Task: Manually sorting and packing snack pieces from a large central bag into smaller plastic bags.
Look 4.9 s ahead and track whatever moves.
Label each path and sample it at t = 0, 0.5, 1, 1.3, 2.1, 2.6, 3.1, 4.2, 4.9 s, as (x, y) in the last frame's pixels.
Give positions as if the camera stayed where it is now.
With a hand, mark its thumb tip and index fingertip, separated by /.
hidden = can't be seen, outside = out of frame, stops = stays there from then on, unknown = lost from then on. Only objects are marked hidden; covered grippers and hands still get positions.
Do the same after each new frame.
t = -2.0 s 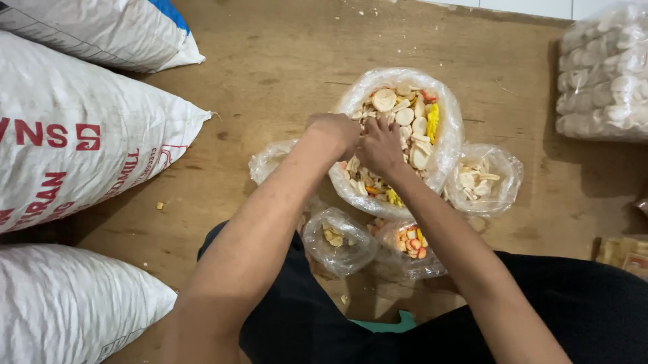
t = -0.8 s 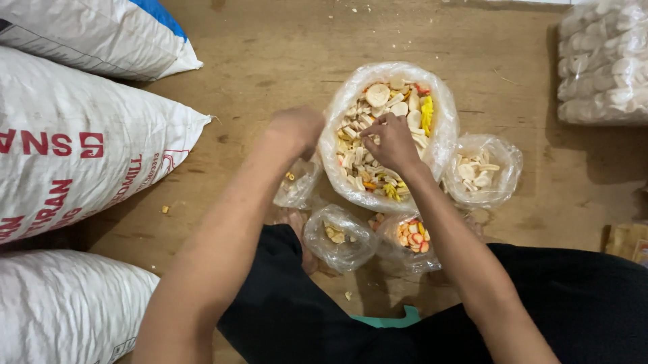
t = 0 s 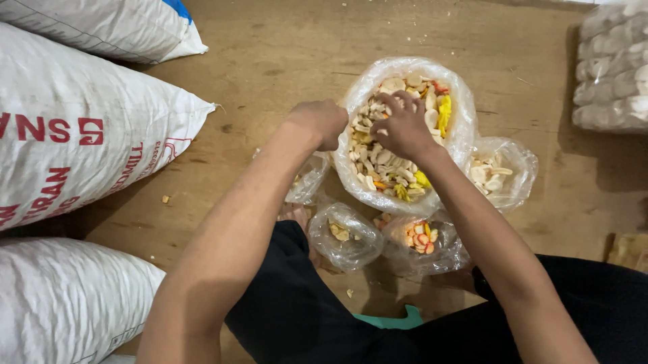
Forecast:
small clear plastic bag of yellowish chips: (345, 236) (345, 236) (345, 236) (346, 236) (343, 223) (337, 227) stops
bunch of pale yellow chips: hidden (380, 157) (336, 231) hidden hidden hidden hidden hidden hidden
left hand: (328, 145)/(333, 136) (374, 166)/(372, 157) (343, 175)/(341, 160) (340, 170)/(338, 158) (335, 168)/(331, 158) (333, 157)/(330, 150) (330, 149)/(330, 142) (377, 142)/(372, 147) (336, 161)/(341, 145)
right hand: (374, 138)/(375, 133) (391, 163)/(387, 155) (341, 248)/(340, 243) (346, 271)/(345, 263) (341, 256)/(342, 250) (352, 261)/(339, 254) (355, 139)/(356, 136) (390, 144)/(390, 139) (368, 136)/(369, 139)

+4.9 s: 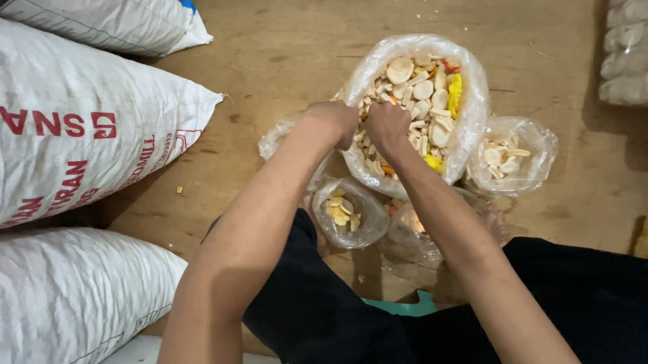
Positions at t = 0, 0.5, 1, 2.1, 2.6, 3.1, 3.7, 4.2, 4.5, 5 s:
left hand: (342, 146)/(347, 129) (341, 141)/(346, 133) (385, 126)/(385, 123) (338, 149)/(340, 136) (341, 146)/(344, 134) (347, 140)/(353, 130) (378, 145)/(377, 140) (345, 168)/(346, 156) (348, 158)/(348, 148) (355, 139)/(359, 130)
right hand: (376, 120)/(377, 123) (372, 128)/(378, 129) (390, 118)/(390, 124) (365, 130)/(368, 127) (364, 128)/(370, 126) (370, 128)/(374, 120) (390, 135)/(381, 135) (401, 133)/(399, 120) (376, 131)/(378, 127) (387, 130)/(394, 123)

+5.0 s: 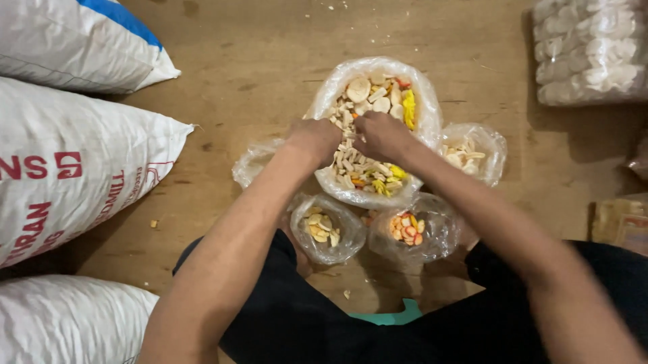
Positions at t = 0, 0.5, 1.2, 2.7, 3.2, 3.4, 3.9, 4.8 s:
left hand: (323, 156)/(326, 148) (345, 167)/(343, 162) (374, 186)/(376, 183) (419, 189)/(415, 156) (369, 175)/(376, 156) (370, 180)/(369, 160) (373, 178)/(376, 158) (423, 168)/(425, 158)
right hand: (353, 145)/(359, 138) (485, 161)/(491, 150) (450, 177)/(442, 164) (435, 161)/(437, 154) (482, 163)/(477, 146) (472, 164)/(467, 149) (462, 166)/(456, 153) (429, 162)/(427, 158)

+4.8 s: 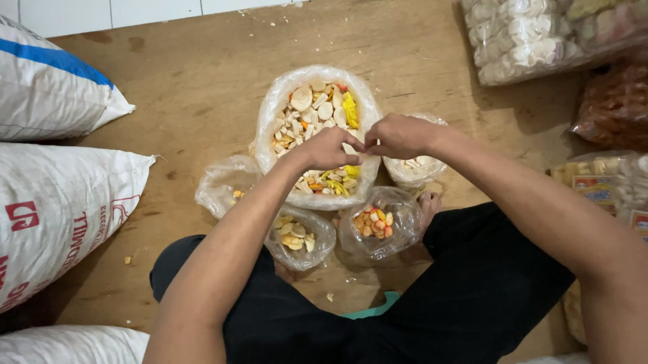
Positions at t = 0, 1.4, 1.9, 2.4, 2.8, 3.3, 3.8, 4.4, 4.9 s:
left hand: (363, 160)/(367, 151) (324, 177)/(332, 172) (331, 178)/(331, 170) (365, 151)/(362, 140) (368, 156)/(361, 137) (335, 195)/(342, 194) (339, 198)/(345, 194) (370, 138)/(374, 110) (321, 189)/(323, 183)
right hand: (370, 154)/(370, 150) (393, 216)/(396, 222) (420, 164)/(437, 154) (388, 143)/(388, 141) (382, 142)/(386, 138) (424, 139)/(424, 129) (415, 141)/(409, 132) (373, 135)/(380, 131) (415, 142)/(413, 122)

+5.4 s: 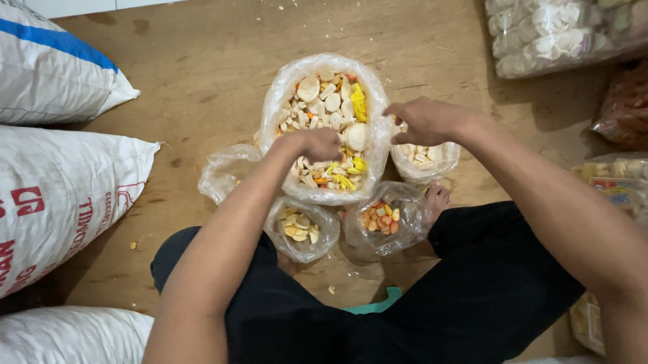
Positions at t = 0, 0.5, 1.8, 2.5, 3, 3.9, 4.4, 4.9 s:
left hand: (345, 160)/(337, 160) (368, 132)/(365, 120) (374, 154)/(379, 147) (338, 154)/(354, 133) (364, 138)/(380, 105) (306, 160)/(307, 154) (299, 162)/(291, 157) (361, 128)/(377, 121)
right hand: (394, 142)/(391, 123) (412, 139)/(398, 127) (380, 139)/(380, 137) (413, 141)/(404, 131) (381, 120)/(382, 118) (415, 150)/(429, 144) (412, 145)/(413, 137) (382, 136)/(359, 94)

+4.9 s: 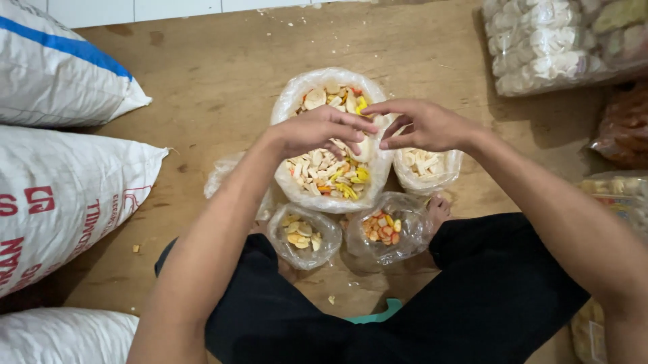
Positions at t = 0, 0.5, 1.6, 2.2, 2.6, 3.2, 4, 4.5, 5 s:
left hand: (363, 138)/(378, 132) (356, 141)/(362, 138) (386, 144)/(386, 143) (361, 177)/(367, 164) (362, 166)/(363, 165) (329, 177)/(331, 168) (370, 139)/(366, 125) (342, 166)/(338, 164) (359, 135)/(348, 136)
right hand: (383, 147)/(361, 107) (404, 152)/(402, 137) (397, 149)/(401, 146) (422, 150)/(420, 140) (420, 151)/(417, 141) (419, 151)/(415, 142) (394, 150)/(397, 148) (427, 151)/(422, 134) (406, 150)/(402, 130)

